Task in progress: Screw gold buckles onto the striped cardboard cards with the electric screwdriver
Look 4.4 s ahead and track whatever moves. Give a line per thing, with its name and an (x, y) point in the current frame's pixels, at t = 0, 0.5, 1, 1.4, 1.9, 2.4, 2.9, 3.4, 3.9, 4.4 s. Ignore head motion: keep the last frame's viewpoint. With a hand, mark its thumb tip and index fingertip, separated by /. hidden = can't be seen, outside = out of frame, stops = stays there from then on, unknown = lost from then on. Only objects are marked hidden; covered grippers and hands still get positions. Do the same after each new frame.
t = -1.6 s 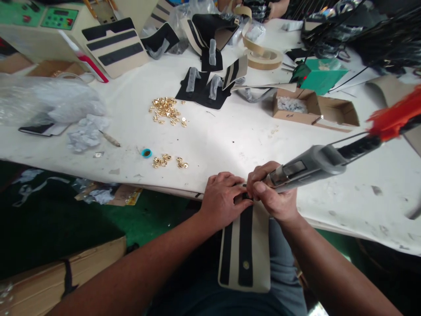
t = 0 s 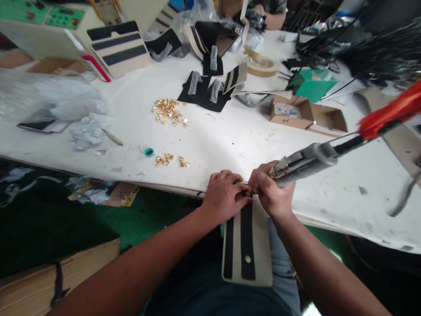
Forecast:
grey electric screwdriver: (301, 163) (310, 156) (313, 160) stops
striped card with black back: (247, 240) (248, 235) (251, 237) (239, 230) (250, 239) (252, 246) (255, 250) (269, 229) (250, 213) (245, 222)
left hand: (252, 200)/(250, 190) (247, 199)/(242, 188) (246, 199)/(241, 196) (246, 223)/(242, 205) (247, 221)/(255, 213) (249, 220)/(257, 218) (253, 216)/(259, 215) (270, 234)/(271, 223) (250, 213)/(250, 214) (244, 213)/(241, 216)
right hand: (254, 171)/(261, 182) (304, 162)/(300, 166) (265, 235)/(255, 224) (229, 275)/(217, 257) (251, 223)/(252, 216) (255, 226)/(250, 222) (267, 218)/(268, 198) (298, 206)/(280, 205) (251, 251)/(258, 246) (254, 251)/(254, 245)

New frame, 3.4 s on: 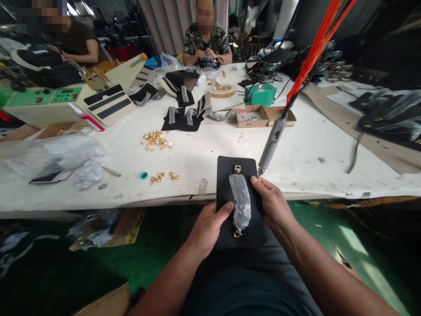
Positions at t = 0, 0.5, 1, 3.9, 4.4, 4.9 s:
striped card with black back: (239, 201) (223, 193) (221, 202) hidden hidden hidden
striped card with black back: (191, 120) (191, 120) (191, 120) (191, 120) (184, 120) (183, 131)
left hand: (235, 201)/(241, 197) (220, 191)/(226, 196) (217, 193)/(221, 201) unknown
right hand: (252, 178)/(247, 183) (230, 221)/(232, 215) (233, 222)/(230, 215) (199, 175)/(204, 176) (178, 128)/(182, 122) (174, 128)/(176, 128)

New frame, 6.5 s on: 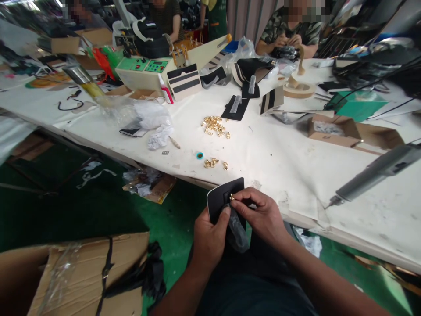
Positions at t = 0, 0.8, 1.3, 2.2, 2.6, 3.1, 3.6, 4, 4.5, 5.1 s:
striped card with black back: (230, 215) (264, 218) (295, 226) (356, 261) (336, 233) (319, 223) (323, 236) (312, 227) (298, 221) (291, 215)
gold buckle: (232, 198) (249, 203) (257, 203) hidden hidden hidden hidden hidden hidden hidden
left hand: (229, 208)/(228, 201) (247, 217)/(245, 207) (260, 228)/(260, 206) (296, 207)/(271, 177) (296, 201)/(289, 189) (284, 197)/(285, 190) (281, 195)/(285, 175) (282, 199)/(289, 196) (280, 201)/(285, 196) (280, 202)/(286, 197)
right hand: (232, 202)/(232, 202) (251, 208)/(249, 208) (261, 225)/(259, 206) (312, 209)/(292, 207) (303, 201)/(299, 208) (295, 198)/(299, 201) (294, 199)/(293, 196) (292, 197)/(291, 194) (307, 155)/(308, 149) (303, 151)/(302, 152)

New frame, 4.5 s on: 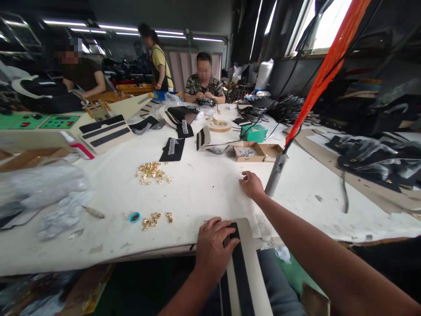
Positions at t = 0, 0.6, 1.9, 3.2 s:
striped card with black back: (242, 270) (240, 269) (237, 261) (239, 230)
left hand: (234, 239)/(236, 231) (234, 240)/(236, 233) (231, 240)/(235, 233) (236, 250)/(236, 233)
right hand: (241, 180)/(241, 175) (239, 178)/(239, 178) (242, 173)/(243, 176) (238, 184)/(240, 189)

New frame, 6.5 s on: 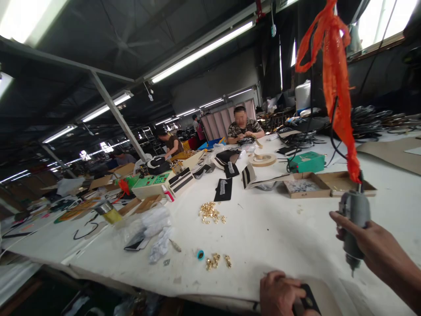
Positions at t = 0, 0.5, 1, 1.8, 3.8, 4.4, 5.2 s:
grey electric screwdriver: hidden (360, 236) (347, 241) (335, 244) (355, 235) stops
striped card with black back: (316, 299) outside outside outside outside outside hidden
left hand: outside/(307, 299) (322, 309)/(315, 292) (325, 311)/(315, 293) (325, 310)/(316, 293) outside/(315, 303) outside unknown

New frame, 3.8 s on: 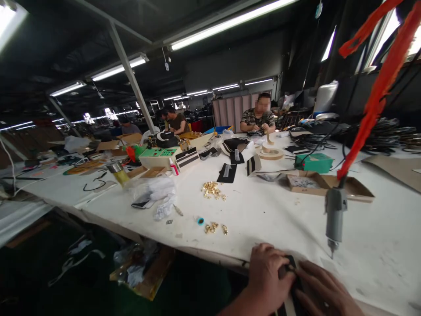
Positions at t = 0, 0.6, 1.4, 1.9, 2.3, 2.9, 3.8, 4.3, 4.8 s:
striped card with black back: (296, 285) (293, 291) hidden hidden hidden (275, 285) (274, 273) (284, 285) (296, 300)
gold buckle: hidden hidden (225, 234) (225, 229) (256, 222) (273, 259) (275, 270) hidden hidden
left hand: (297, 277)/(294, 263) outside unknown

